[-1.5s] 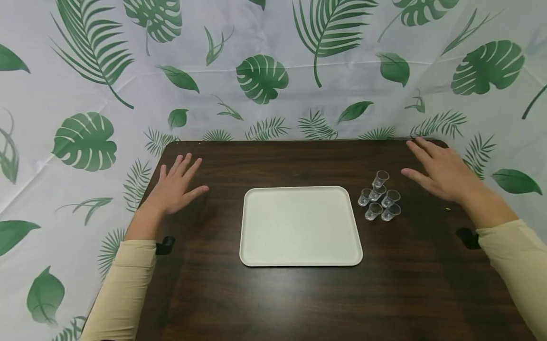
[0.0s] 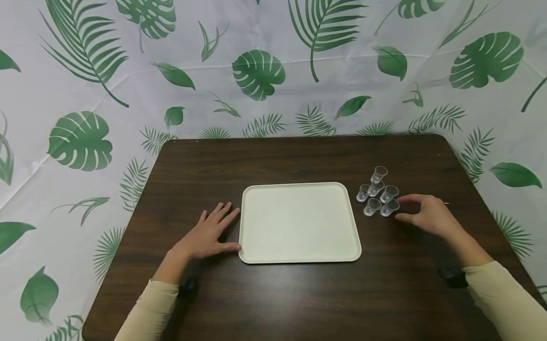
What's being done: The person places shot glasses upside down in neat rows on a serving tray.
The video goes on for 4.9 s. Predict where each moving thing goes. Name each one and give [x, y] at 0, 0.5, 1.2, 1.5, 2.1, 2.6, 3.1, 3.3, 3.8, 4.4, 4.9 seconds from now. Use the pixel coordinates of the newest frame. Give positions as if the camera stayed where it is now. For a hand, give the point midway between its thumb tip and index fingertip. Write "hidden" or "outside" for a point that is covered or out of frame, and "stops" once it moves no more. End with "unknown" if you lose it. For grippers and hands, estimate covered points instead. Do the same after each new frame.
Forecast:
clear shot glass: [390, 207] [389, 208] [390, 207] [390, 207] [395, 206] [401, 192] [366, 182] [348, 184] [312, 194] [275, 209] [255, 215]
right hand: [398, 208] [391, 210] [388, 210] [389, 210] [395, 210] [402, 197] [373, 185] [353, 186] [315, 193] [277, 206] [257, 211]

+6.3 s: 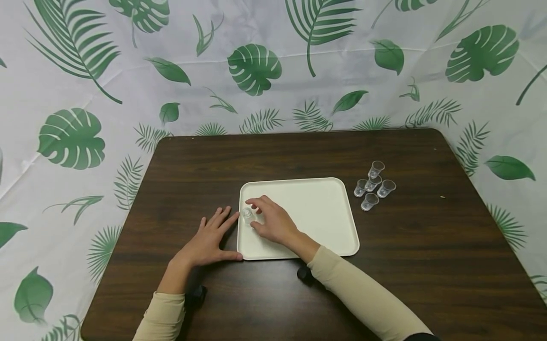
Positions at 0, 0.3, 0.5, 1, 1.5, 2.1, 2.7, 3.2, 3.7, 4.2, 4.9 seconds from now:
clear shot glass: [369, 202] [369, 202] [369, 202] [369, 202] [369, 202] [369, 202] [370, 201] [369, 201] [371, 201] [384, 196] [377, 177]
right hand: [251, 213] [255, 210] [259, 208] [301, 196] [373, 193] [377, 203] [372, 205] [372, 205] [374, 204] [385, 200] [383, 178]

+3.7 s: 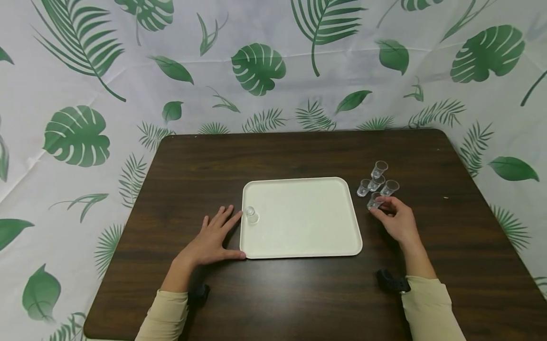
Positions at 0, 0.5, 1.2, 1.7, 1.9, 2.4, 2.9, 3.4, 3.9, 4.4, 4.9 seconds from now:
clear shot glass: [375, 201] [388, 196] [382, 177] [347, 177] [332, 178] [294, 198] [271, 211] [265, 215] stops
right hand: [377, 204] [389, 200] [387, 179] [353, 174] [336, 174] [295, 192] [273, 207] [266, 212] [265, 212] [265, 212] [273, 206]

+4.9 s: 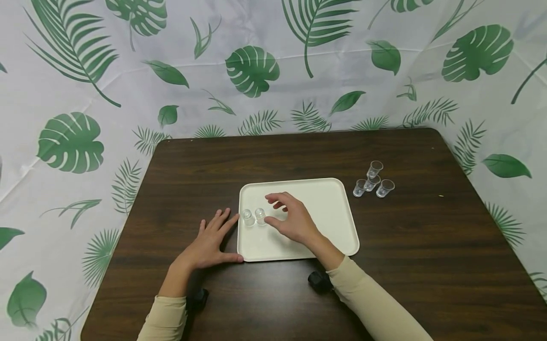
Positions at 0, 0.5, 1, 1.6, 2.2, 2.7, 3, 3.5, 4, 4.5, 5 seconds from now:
clear shot glass: [385, 188] [385, 188] [385, 188] [385, 188] [384, 187] [384, 186] [384, 187] [385, 187] [385, 188] [388, 187] [379, 171]
right hand: [269, 208] [296, 195] [350, 182] [398, 180] [389, 185] [385, 190] [385, 190] [385, 191] [384, 191] [386, 190] [381, 176]

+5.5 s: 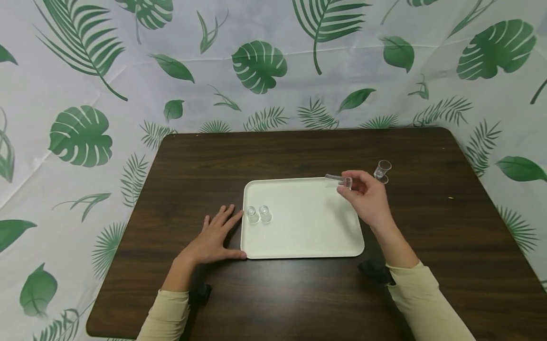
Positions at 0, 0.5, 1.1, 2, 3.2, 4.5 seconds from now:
clear shot glass: [338, 181] [297, 200] [282, 212] stops
right hand: [342, 181] [301, 197] [284, 207] [280, 210] [341, 181] [382, 184]

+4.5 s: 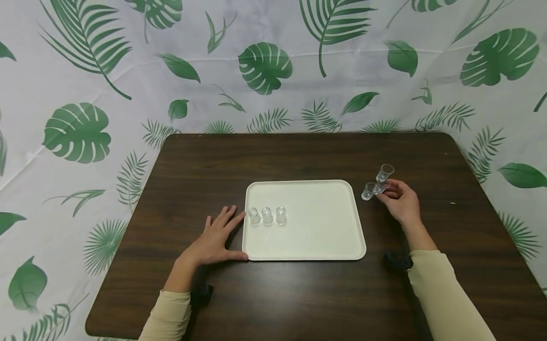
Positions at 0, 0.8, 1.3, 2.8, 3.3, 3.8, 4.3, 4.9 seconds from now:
clear shot glass: [381, 188] [382, 187] [385, 188] [333, 182] [303, 209] [296, 213] stops
right hand: [384, 187] [384, 188] [388, 188] [335, 181] [303, 206] [295, 210] stops

